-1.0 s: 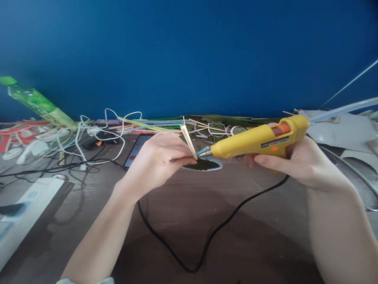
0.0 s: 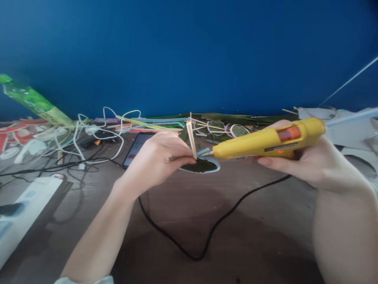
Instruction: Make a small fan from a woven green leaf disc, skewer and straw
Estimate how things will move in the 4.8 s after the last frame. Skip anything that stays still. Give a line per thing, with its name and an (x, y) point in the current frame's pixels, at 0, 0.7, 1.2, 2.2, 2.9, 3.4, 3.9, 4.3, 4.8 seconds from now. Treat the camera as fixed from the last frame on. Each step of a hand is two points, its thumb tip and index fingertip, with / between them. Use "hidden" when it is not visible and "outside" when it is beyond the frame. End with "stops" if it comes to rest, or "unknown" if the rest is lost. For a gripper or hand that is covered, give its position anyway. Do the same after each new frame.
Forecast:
yellow hot glue gun: (276, 140) (217, 154) (211, 157) (212, 154) stops
green leaf disc fan with blue straw rim and skewer handle: (199, 165) (201, 168) (204, 176) (205, 180) (205, 179) (208, 180) (208, 178) stops
left hand: (198, 159)/(195, 164) (195, 162)/(196, 164) (199, 165)/(199, 169) (202, 168)/(203, 171) (203, 167)/(202, 169) (203, 169)/(205, 162) (210, 169)/(204, 160) stops
right hand: (255, 161)/(253, 144) (215, 158)/(213, 163) (211, 162)/(218, 165) (219, 170)/(214, 167) (218, 171)/(217, 170) (217, 169)/(215, 168) (218, 167)/(214, 165) (218, 168)/(213, 164) (224, 157)/(218, 158)

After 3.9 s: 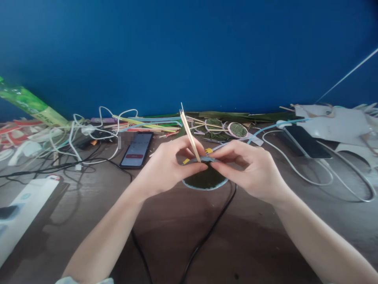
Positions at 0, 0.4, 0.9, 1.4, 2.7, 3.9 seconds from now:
yellow hot glue gun: (208, 151) (208, 151) (208, 151) (208, 151) (211, 155) (241, 132)
green leaf disc fan with blue straw rim and skewer handle: (204, 175) (205, 175) (204, 174) (207, 184) (190, 169) (190, 166)
left hand: (207, 166)/(201, 158) (208, 166)/(200, 158) (206, 166)/(198, 159) (209, 174)/(204, 167) (192, 159)/(187, 153) (192, 157)/(187, 153)
right hand: (214, 164)/(210, 162) (214, 165)/(210, 162) (220, 154)/(215, 156) (220, 167)/(210, 171) (220, 167)/(220, 159) (250, 141)/(239, 140)

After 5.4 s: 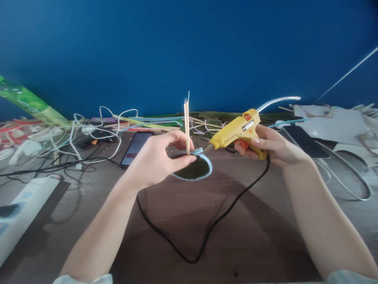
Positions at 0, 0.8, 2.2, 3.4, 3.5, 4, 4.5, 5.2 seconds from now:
yellow hot glue gun: (240, 131) (240, 131) (218, 139) (208, 148) stops
green leaf disc fan with blue straw rim and skewer handle: (192, 166) (192, 166) (193, 173) (195, 179) (196, 179) (198, 177) stops
left hand: (194, 158)/(189, 153) (193, 158)/(188, 153) (194, 163)/(191, 158) (201, 167)/(196, 160) stops
right hand: (249, 140)/(239, 138) (251, 140)/(239, 138) (220, 142)/(216, 143) (220, 164)/(205, 163) (220, 163)/(205, 163) (220, 162)/(208, 165) (221, 163)/(210, 167) (221, 164)/(211, 168)

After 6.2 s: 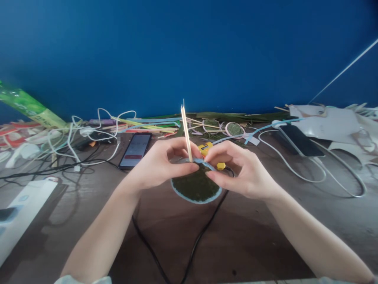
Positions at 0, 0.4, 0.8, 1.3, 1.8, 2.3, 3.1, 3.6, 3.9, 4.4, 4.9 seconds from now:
green leaf disc fan with blue straw rim and skewer handle: (196, 182) (196, 182) (196, 183) (195, 184) (194, 185) (197, 186) (201, 173) (201, 161) stops
right hand: (209, 175)/(208, 162) (208, 177)/(209, 164) (209, 176)/(209, 164) (208, 177)/(210, 163) (209, 177)/(210, 164) (210, 176)/(211, 167) (213, 171)/(211, 167) (216, 165)/(211, 167) stops

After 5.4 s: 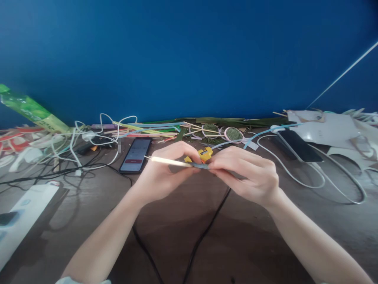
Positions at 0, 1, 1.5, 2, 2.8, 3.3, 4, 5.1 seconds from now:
green leaf disc fan with blue straw rim and skewer handle: (200, 166) (203, 153) (203, 154) (200, 154) (203, 149) (207, 148) (203, 171) (205, 178)
left hand: (200, 169)/(199, 167) (199, 166)/(201, 155) (202, 169)/(193, 156) (202, 166)/(192, 152) (203, 167)/(194, 150) (200, 167)/(200, 140) (202, 176)/(202, 170) (203, 192)/(204, 170)
right hand: (215, 170)/(209, 175) (213, 171)/(207, 172) (212, 170)/(210, 174) (209, 167)/(202, 158) (210, 166)/(203, 159) (210, 167)/(209, 130) (207, 185)/(203, 164) (209, 193)/(206, 172)

